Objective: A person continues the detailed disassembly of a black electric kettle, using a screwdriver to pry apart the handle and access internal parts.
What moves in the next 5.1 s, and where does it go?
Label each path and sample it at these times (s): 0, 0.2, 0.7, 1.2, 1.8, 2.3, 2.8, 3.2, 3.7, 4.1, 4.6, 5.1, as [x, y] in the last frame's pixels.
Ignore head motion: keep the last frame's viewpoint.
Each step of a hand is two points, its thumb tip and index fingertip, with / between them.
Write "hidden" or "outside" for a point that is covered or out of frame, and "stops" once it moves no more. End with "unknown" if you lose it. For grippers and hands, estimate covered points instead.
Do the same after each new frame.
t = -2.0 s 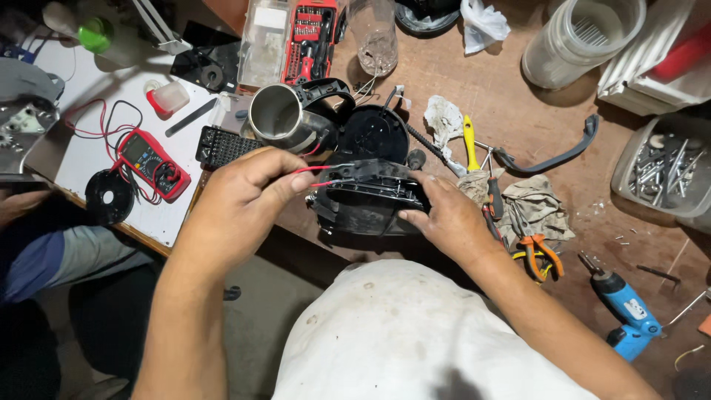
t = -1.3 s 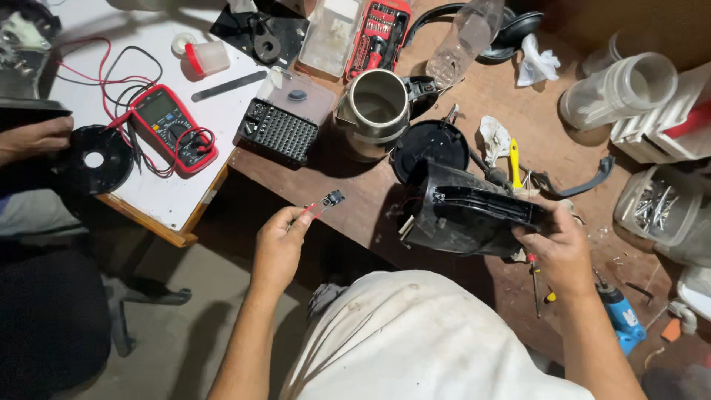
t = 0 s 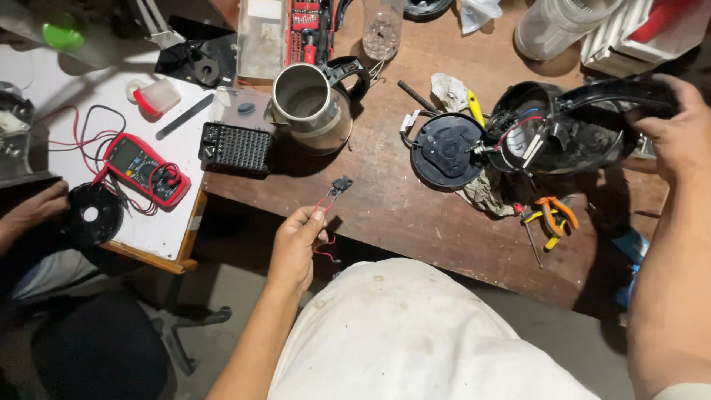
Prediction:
black plastic kettle body: [572, 128] [571, 127] [554, 142] stops
stainless steel kettle: [311, 108] [311, 108] [311, 108] [323, 91] [328, 132] [323, 105] [326, 178] [327, 193] stops
small black switch with red wires: [341, 186] [348, 177] [417, 152] [436, 166] [416, 179] [408, 175] [412, 193] [394, 206] [360, 192] stops
left hand: [322, 219]/[325, 221] [340, 216]/[341, 216] [426, 206]/[422, 198] [348, 127]/[307, 62] [311, 162]/[340, 110] [325, 135]/[325, 117] [328, 201]/[317, 193] [330, 217]/[316, 210] [333, 216]/[322, 210] [332, 216]/[322, 214] stops
right hand: [623, 121]/[650, 72] [671, 132]/[676, 146] [421, 172]/[412, 178] [440, 183]/[432, 193] [411, 201]/[407, 209] [406, 196]/[402, 207] [421, 211]/[421, 225] [408, 220]/[414, 236] [370, 204]/[392, 219] [368, 200]/[390, 218] [370, 200]/[388, 218] [374, 202]/[390, 221]

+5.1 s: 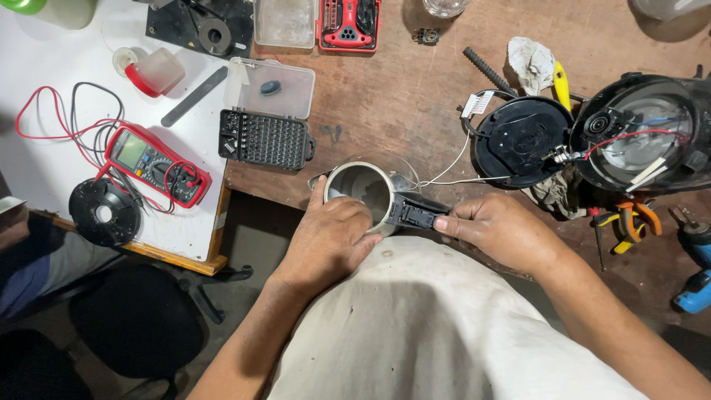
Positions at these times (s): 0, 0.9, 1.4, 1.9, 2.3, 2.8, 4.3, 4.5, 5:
stainless steel kettle: [369, 194] [373, 181] [380, 182] [368, 168] [381, 173] [409, 189] [377, 170] [376, 172] [373, 175]
small black switch with red wires: [417, 216] [413, 217] [411, 215] [361, 164] [357, 161] [441, 201] [412, 196] [412, 200] [413, 202]
left hand: [384, 245]/[369, 234] [395, 231]/[406, 217] [405, 232]/[404, 222] [364, 188]/[350, 179] [360, 184]/[344, 181] [428, 222]/[428, 214] [406, 217]/[404, 207] [408, 221]/[407, 212] [404, 222]/[403, 213]
right hand: [438, 228]/[457, 250] [432, 227]/[444, 234] [431, 221]/[447, 229] [539, 199]/[540, 192] [535, 223]/[537, 218] [530, 232]/[531, 222] [428, 205]/[423, 188] [432, 206]/[426, 191] [451, 204]/[438, 182]

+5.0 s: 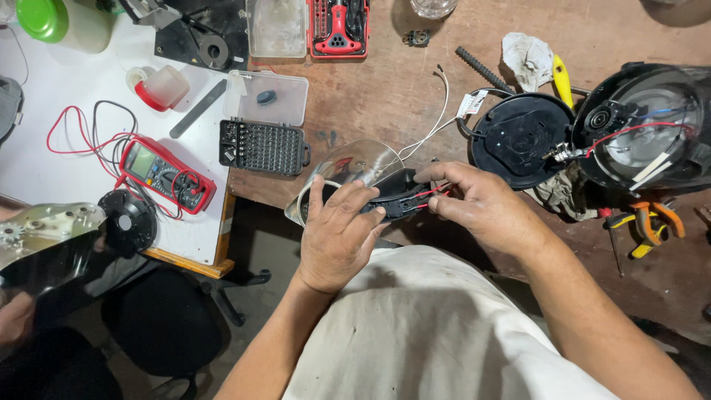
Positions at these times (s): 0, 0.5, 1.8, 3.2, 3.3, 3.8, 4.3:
stainless steel kettle: [353, 181] [360, 183] [377, 198] stops
small black switch with red wires: [394, 207] [359, 193] [324, 207] [328, 220] [328, 219] [325, 221] [337, 224]
left hand: [387, 228]/[383, 219] [362, 214]/[351, 207] [335, 220]/[314, 215] [334, 227]/[315, 224] stops
right hand: [433, 209]/[420, 186] [468, 192]/[467, 169] [466, 231]/[459, 212] [440, 197]/[435, 190] [440, 193]/[436, 187] [450, 202]/[442, 188] [462, 256]/[455, 250]

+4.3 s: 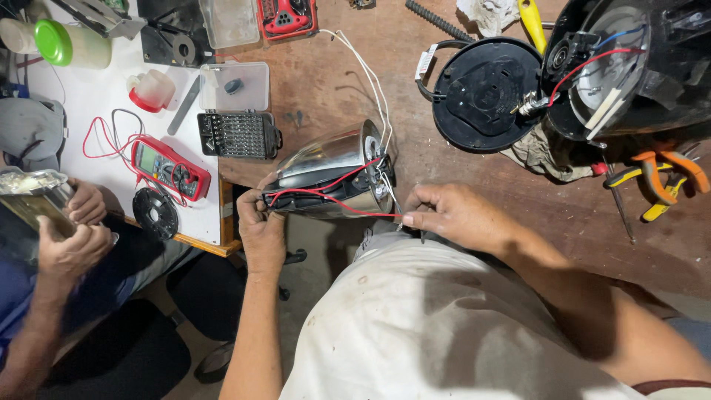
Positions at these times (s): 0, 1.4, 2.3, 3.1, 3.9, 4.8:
stainless steel kettle: [333, 174] [329, 177] [321, 185] [329, 167] [329, 112] [317, 70]
small black switch with red wires: [280, 200] [279, 196] [271, 193] [236, 157] [346, 165] [450, 247]
left hand: [286, 202]/[267, 202] [289, 204]/[266, 202] [289, 205]/[270, 195] [278, 183]/[268, 149] [267, 95]/[261, 75] [459, 267]/[459, 230]
right hand: [406, 224]/[405, 219] [410, 170]/[409, 159] [301, 197]/[300, 187] [265, 166]/[272, 164] [396, 202]/[396, 198] [523, 289]/[526, 277]

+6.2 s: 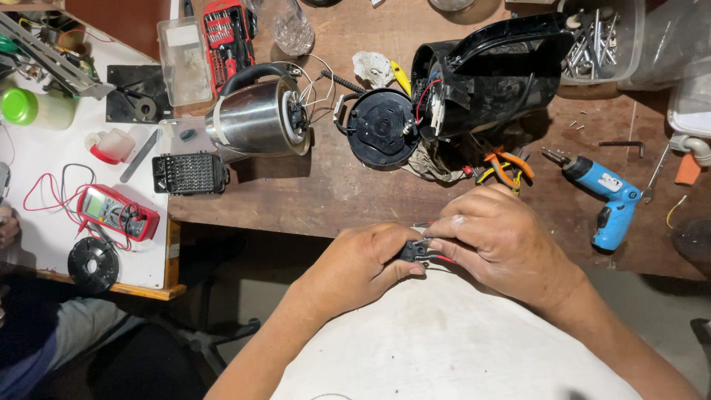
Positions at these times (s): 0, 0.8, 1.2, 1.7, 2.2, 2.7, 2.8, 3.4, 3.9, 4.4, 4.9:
small black switch with red wires: [416, 251] [339, 202] [326, 217] [319, 228] [291, 213] [286, 211] [284, 209] [287, 204] [300, 204] [294, 215] [294, 230]
orange-handled long-nose pliers: [503, 164] [503, 164] [503, 164] [494, 162] [445, 238] [353, 227] [352, 225] [353, 224] [361, 222] [371, 215] [378, 222]
left hand: [425, 275]/[420, 253] [326, 192]/[351, 203] [316, 205]/[340, 218] [309, 213]/[335, 228] [279, 210]/[310, 217] [281, 217]/[303, 217] [278, 214]/[303, 215] [280, 204]/[291, 232] [291, 208]/[309, 224] [297, 228]/[312, 221] [302, 246]/[312, 223]
right hand: [432, 250]/[429, 241] [544, 180]/[546, 170] [515, 218]/[518, 210] [493, 172]/[510, 175] [444, 263]/[450, 254] [357, 252]/[383, 252] [354, 249]/[375, 248] [356, 249]/[389, 249] [364, 244]/[395, 240] [373, 238]/[408, 234] [379, 244]/[391, 222]

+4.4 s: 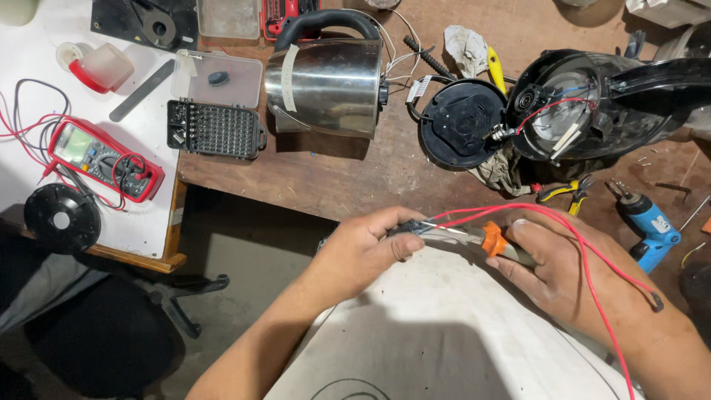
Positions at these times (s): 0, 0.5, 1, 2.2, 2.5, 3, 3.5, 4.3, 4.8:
small black switch with red wires: [409, 228] [414, 247] [417, 248] [426, 258] [430, 265] [436, 298] [365, 298] [365, 209] [405, 257]
orange-handled long-nose pliers: [492, 240] [496, 248] [497, 253] [505, 265] [508, 269] [511, 295] [556, 300] [449, 209] [498, 262]
left hand: [420, 248]/[426, 236] [428, 272]/[436, 243] [429, 273]/[432, 247] [439, 280]/[441, 254] [441, 287]/[444, 259] [456, 328]/[416, 299] [390, 314]/[350, 299] [383, 215]/[377, 218] [419, 270]/[408, 250]
right hand: [493, 267]/[535, 270] [494, 272]/[508, 249] [495, 277]/[501, 251] [495, 286]/[507, 260] [505, 292]/[498, 237] [498, 304]/[514, 296] [547, 315]/[543, 290] [462, 237]/[460, 235] [495, 290]/[483, 250]

